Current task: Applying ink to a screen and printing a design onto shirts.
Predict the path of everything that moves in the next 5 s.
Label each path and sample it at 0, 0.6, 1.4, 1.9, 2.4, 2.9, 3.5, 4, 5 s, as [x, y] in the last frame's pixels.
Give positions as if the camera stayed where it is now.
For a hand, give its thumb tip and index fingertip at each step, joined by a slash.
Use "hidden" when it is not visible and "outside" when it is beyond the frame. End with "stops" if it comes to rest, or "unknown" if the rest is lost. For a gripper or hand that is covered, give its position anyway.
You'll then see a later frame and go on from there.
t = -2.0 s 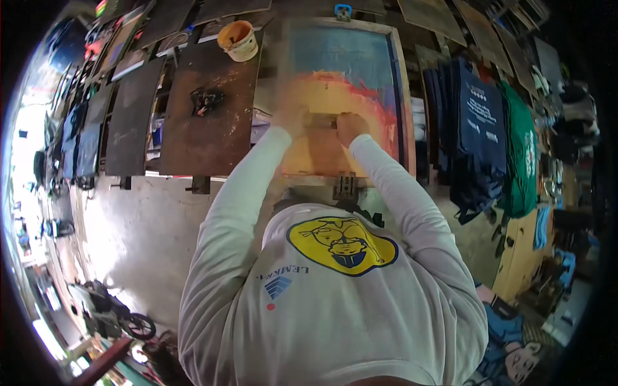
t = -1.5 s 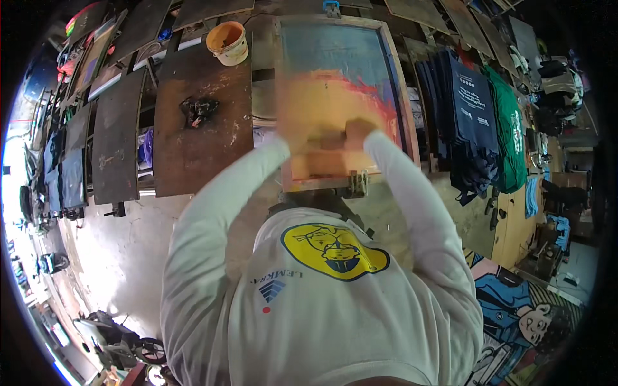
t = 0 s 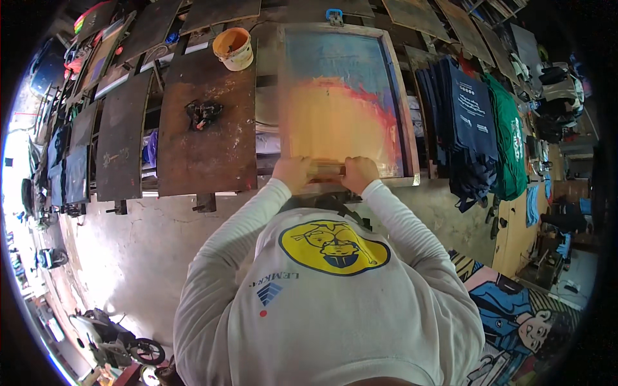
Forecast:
wooden squeegee: [326, 171] [324, 143] [315, 136] [313, 161] [317, 143] [324, 106] [326, 154] [322, 86] [323, 135]
left hand: [311, 175]/[307, 161] [316, 154]/[307, 140] [306, 140]/[297, 133] [311, 176]/[298, 167] [310, 159]/[300, 146] [308, 109]/[302, 96] [320, 156]/[309, 145] [312, 91]/[300, 81] [310, 139]/[303, 130]
right hand: [343, 174]/[350, 168] [346, 149]/[349, 145] [338, 137]/[340, 130] [334, 172]/[339, 158] [334, 158]/[342, 148] [334, 125]/[344, 116] [336, 152]/[344, 147] [329, 92]/[343, 85] [333, 143]/[343, 134]

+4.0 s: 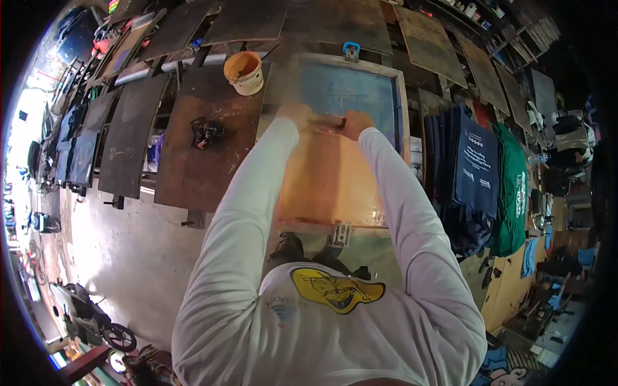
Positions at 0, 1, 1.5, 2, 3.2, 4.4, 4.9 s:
wooden squeegee: [327, 123] [319, 173] [318, 176] [319, 197] [379, 192] stops
left hand: [314, 128]/[305, 116] [304, 177]/[299, 166] [301, 181]/[299, 169] [309, 205]/[299, 181] [301, 246]/[300, 242] [277, 158]/[276, 160] [275, 156]/[271, 167]
right hand: [331, 131]/[347, 125] [325, 185]/[338, 175] [327, 186]/[339, 177] [336, 207]/[346, 201] [392, 221]/[397, 213] [404, 169]/[406, 176] [403, 167]/[406, 176]

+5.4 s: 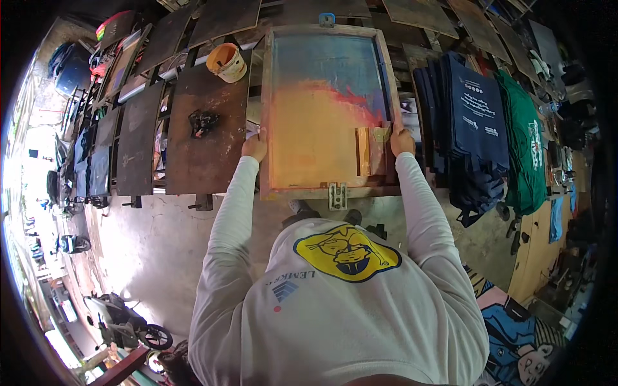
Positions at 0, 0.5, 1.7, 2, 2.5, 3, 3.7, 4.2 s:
wooden squeegee: [373, 152] [374, 150] [380, 146] [383, 140] [343, 193] [229, 277] [172, 329] [156, 312]
wood-framed printing screen: [330, 109] [332, 109] [329, 94] [321, 67] [240, 131] [144, 256] [151, 346] [137, 339]
left hand: [263, 127]/[261, 139] [263, 126]/[264, 139] [258, 125]/[260, 136] [235, 119]/[242, 124] [191, 236]/[197, 233] [183, 330]/[193, 326] [205, 378]/[205, 371] [191, 371]/[185, 363]
right hand: [396, 122]/[402, 133] [397, 123]/[401, 135] [409, 114]/[413, 125] [419, 103]/[412, 104] [376, 124]/[367, 125] [226, 191]/[227, 193] [145, 293]/[155, 294] [133, 293]/[138, 290]

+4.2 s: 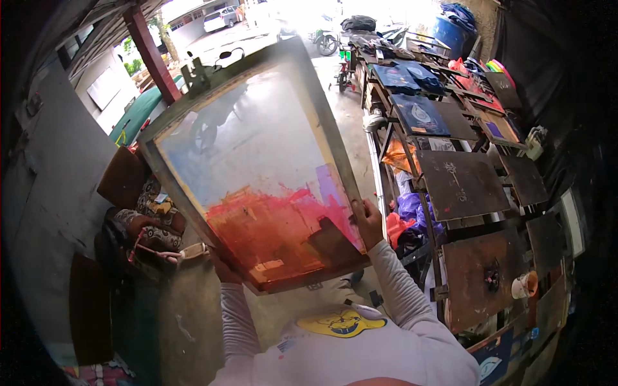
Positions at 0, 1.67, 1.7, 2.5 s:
wooden squeegee: [333, 243] [405, 141] [408, 143] [445, 181]
wood-framed printing screen: [266, 179] [431, 109] [435, 111] [465, 157]
left hand: [207, 248]/[216, 235] [384, 79]/[390, 86] [390, 81]/[396, 88] [446, 124]/[447, 131]
right hand: [354, 203]/[353, 206] [442, 159]/[438, 161] [444, 161]/[441, 164] [485, 192]/[481, 209]

